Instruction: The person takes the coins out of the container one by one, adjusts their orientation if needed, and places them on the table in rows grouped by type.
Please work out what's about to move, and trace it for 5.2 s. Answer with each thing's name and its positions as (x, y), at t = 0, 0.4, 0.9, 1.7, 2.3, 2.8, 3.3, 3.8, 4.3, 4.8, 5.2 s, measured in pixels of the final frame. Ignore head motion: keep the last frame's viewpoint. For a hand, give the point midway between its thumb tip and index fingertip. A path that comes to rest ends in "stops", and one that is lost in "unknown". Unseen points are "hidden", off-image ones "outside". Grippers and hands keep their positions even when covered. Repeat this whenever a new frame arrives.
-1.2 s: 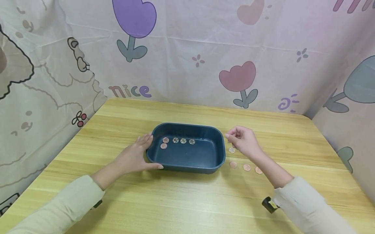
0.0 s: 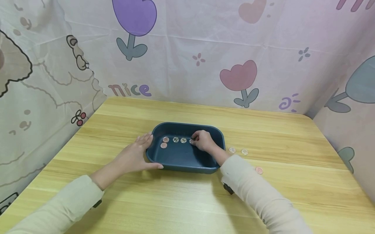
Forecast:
silver coin: (192, 141) (191, 144) (193, 145) (203, 140) (233, 140) (253, 146) (258, 153) stops
right hand: (187, 141) (187, 144) (190, 145) (201, 140) (233, 141) (254, 147) (258, 155) (258, 156) (253, 144) (232, 137) (209, 133)

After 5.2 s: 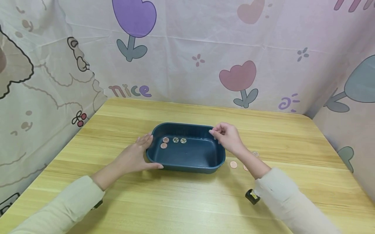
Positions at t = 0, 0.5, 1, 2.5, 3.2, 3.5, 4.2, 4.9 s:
silver coin: (183, 140) (183, 140) (183, 142) (194, 141) (218, 140) (235, 142) (263, 147) (269, 154)
right hand: (208, 133) (183, 135) (178, 142) (193, 141) (219, 140) (236, 142) (263, 149) (270, 157)

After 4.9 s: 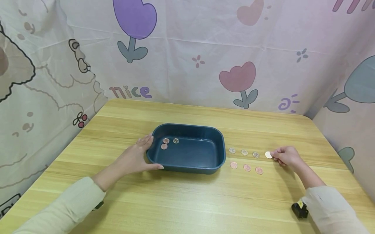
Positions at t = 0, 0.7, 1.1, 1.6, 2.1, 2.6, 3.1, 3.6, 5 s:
silver coin: (176, 141) (176, 141) (176, 141) (176, 141) (176, 141) (176, 141) (176, 141) (175, 142) (186, 148)
right hand: (270, 158) (270, 153) (257, 142) (232, 135) (205, 133) (185, 134) (171, 138) (170, 145) (184, 147)

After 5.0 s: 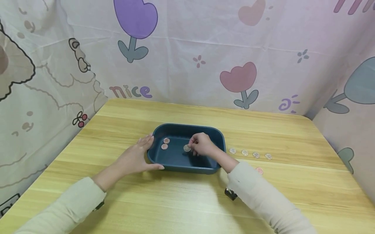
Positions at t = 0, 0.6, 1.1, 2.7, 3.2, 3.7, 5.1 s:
silver coin: (187, 148) (197, 144) (211, 145) (281, 156) stops
right hand: (185, 147) (196, 144) (211, 145) (281, 158) unknown

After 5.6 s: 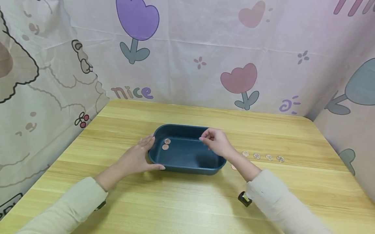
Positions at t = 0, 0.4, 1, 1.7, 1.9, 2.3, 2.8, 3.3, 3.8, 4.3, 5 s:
copper coin: (165, 147) (165, 147) (165, 147) (169, 152) (171, 154) (175, 152) (191, 146) (213, 148) (235, 150) (265, 160) (273, 173)
right hand: (197, 140) (176, 140) (160, 147) (164, 153) (167, 153) (172, 151) (189, 146) (212, 147) (235, 150) (265, 161) (274, 175)

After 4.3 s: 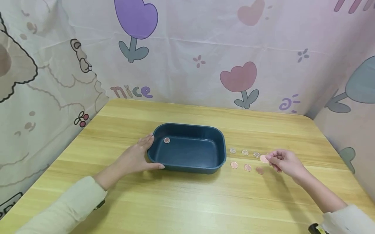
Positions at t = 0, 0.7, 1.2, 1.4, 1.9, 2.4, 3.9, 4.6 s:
copper coin: (264, 159) (272, 172) stops
right hand: (264, 160) (273, 174) (276, 170) (270, 161) (243, 152) (210, 144) (161, 137) (161, 146)

